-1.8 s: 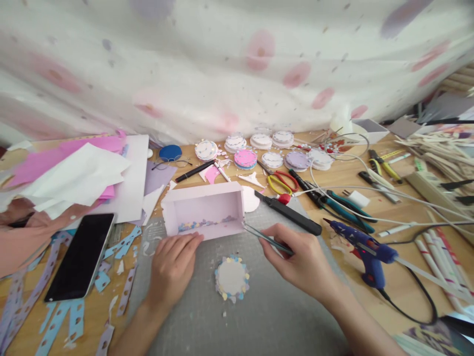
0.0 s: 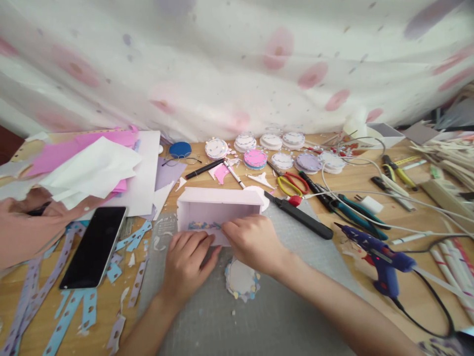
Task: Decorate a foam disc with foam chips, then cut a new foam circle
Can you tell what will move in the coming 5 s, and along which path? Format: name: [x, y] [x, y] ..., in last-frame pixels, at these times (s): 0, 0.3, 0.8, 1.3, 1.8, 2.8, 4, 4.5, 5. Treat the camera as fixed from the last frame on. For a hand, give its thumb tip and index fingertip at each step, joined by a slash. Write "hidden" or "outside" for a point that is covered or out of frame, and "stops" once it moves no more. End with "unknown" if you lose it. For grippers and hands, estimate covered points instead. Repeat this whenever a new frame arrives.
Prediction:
pale pink cardboard box: [220, 214] [220, 215] [221, 213] [219, 214] [208, 198] stops
teal tweezers: [234, 225] [226, 222] [242, 222] [263, 221] [281, 226] [276, 248] [244, 303] [193, 347] [203, 302]
blue hot glue gun: [380, 254] [380, 254] [380, 254] [380, 254] [380, 254] [380, 254] [380, 254] [390, 248] [400, 242]
tiny pale lilac foam chip: hidden hidden hidden hidden hidden [234, 236] [210, 257] [193, 274] [211, 246]
left hand: [215, 245]/[215, 240] [211, 243]/[215, 237] [209, 241]/[216, 235] [209, 239]/[215, 234] [207, 217]/[207, 212] [227, 243]/[236, 237] [233, 274]/[241, 297] [193, 296]/[190, 338] [212, 260]/[206, 289]
right hand: [231, 235]/[231, 239] [235, 228]/[236, 234] [232, 229]/[234, 235] [257, 223]/[253, 224] [272, 226]/[267, 227] [264, 247]/[261, 248] [269, 338]/[260, 308] unknown

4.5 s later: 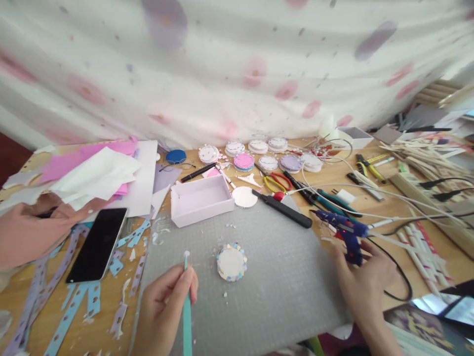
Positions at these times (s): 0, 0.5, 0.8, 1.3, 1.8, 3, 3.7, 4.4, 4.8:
teal tweezers: [187, 309] [195, 277] [204, 258] [205, 259] [206, 260] [206, 261] [205, 261] [199, 275] [202, 289]
blue hot glue gun: [354, 229] [362, 224] [269, 215] [255, 224] [255, 226] [254, 226] [266, 222] [350, 232] [349, 233]
tiny pale lilac foam chip: [187, 254] [202, 233] [213, 224] [217, 229] [218, 231] [218, 231] [217, 230] [206, 232] [203, 236]
left hand: [187, 270]/[184, 304] [203, 243]/[198, 268] [213, 231]/[208, 252] [216, 236]/[208, 257] [217, 238]/[207, 257] [217, 238]/[207, 257] [215, 237]/[206, 258] [206, 243]/[201, 270] [206, 248]/[204, 279]

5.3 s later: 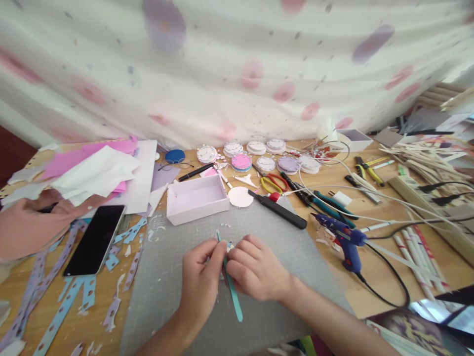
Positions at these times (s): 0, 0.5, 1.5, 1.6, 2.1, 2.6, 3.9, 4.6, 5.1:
teal tweezers: [230, 282] [261, 232] [245, 242] [244, 242] [241, 247] [241, 250] [239, 269] [250, 251] [252, 241]
foam disc rimmed with pastel chips: [227, 250] [227, 250] [222, 256] [223, 257] stops
tiny pale lilac foam chip: [218, 232] [231, 225] [217, 238] [216, 238] [214, 239] [215, 240] hidden hidden hidden
left hand: [227, 242]/[217, 268] [199, 231]/[199, 255] [211, 256]/[211, 267] [212, 256]/[211, 267] [213, 254]/[213, 264] [212, 255]/[212, 265] [212, 254]/[211, 265] [213, 253]/[212, 264] [216, 251]/[216, 259]
right hand: [229, 266]/[228, 277] [254, 227]/[260, 232] [240, 240]/[245, 242] [239, 240]/[243, 243] [235, 246]/[240, 248] [233, 252]/[237, 250] [232, 267]/[236, 278] [243, 248]/[249, 257] [238, 242]/[236, 241]

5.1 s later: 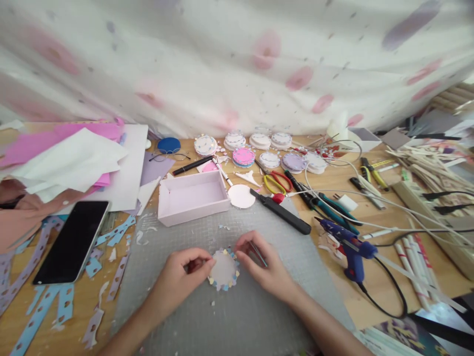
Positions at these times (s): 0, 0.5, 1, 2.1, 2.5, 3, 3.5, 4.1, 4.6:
pale pink cardboard box: [193, 197] [193, 197] [193, 197] [197, 198] [200, 209] [202, 211] [202, 211] [203, 211] [200, 199]
teal tweezers: [256, 252] [253, 253] [254, 251] [344, 254] [329, 242] [265, 216] [247, 224] [253, 219] [263, 222]
left hand: [214, 261]/[214, 267] [219, 263]/[217, 271] [219, 264]/[217, 275] [195, 229]/[192, 218] [208, 254]/[198, 234] [204, 251]/[199, 236] [203, 252]/[199, 237] [201, 251]/[198, 236] [196, 233]/[192, 215]
right hand: [239, 253]/[238, 251] [235, 264]/[243, 260] [235, 260]/[245, 257] [350, 248]/[325, 238] [311, 238]/[314, 231] [253, 217]/[263, 221] [238, 220]/[236, 226] [242, 216]/[250, 222] [255, 218]/[267, 224]

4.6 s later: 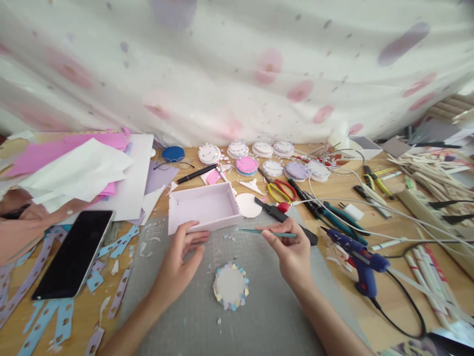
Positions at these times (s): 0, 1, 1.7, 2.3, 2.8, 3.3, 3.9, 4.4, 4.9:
teal tweezers: [270, 233] [259, 245] [258, 244] [271, 238] [239, 285] [184, 307] [201, 276] [211, 270] [212, 271]
blue hot glue gun: [361, 255] [361, 255] [361, 255] [361, 255] [361, 255] [361, 255] [365, 248] [271, 235] [269, 234]
tiny light blue foam chip: [238, 229] [225, 242] [226, 241] [239, 233] [221, 245] [187, 246] [215, 234] [226, 234] [229, 235]
left hand: [202, 244]/[197, 224] [221, 246]/[224, 247] [220, 247]/[225, 249] [209, 238]/[211, 256] [233, 263]/[233, 286] [187, 270]/[185, 296] [211, 249]/[204, 270] [222, 246]/[214, 264] [224, 248]/[215, 265]
right hand: [263, 229]/[275, 235] [248, 243]/[259, 250] [249, 241]/[260, 248] [264, 234]/[274, 242] [249, 292]/[245, 307] unknown

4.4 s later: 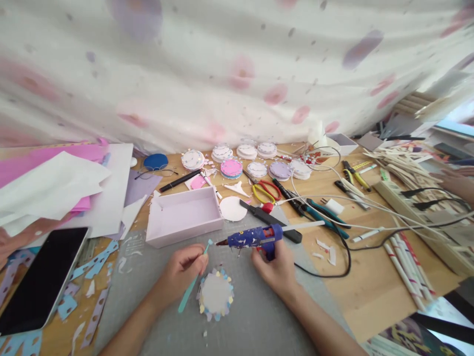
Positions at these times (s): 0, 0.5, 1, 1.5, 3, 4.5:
teal tweezers: [193, 282] [195, 283] [195, 283] [195, 283] [176, 311] [259, 266]
blue hot glue gun: [256, 238] [253, 237] [254, 238] [253, 238] [339, 248] [339, 248]
tiny light blue foam chip: [210, 242] [212, 243] [212, 244] [211, 244] [181, 254] [221, 259]
left hand: [206, 255]/[197, 276] [207, 257]/[198, 277] [207, 257]/[197, 277] [208, 258]/[197, 278] [181, 269]/[183, 296] [225, 323]/[222, 261]
right hand: [257, 246]/[261, 247] [256, 246]/[259, 246] [257, 247]/[260, 248] [257, 248]/[259, 247] [341, 276]/[360, 277] [249, 257]/[258, 267]

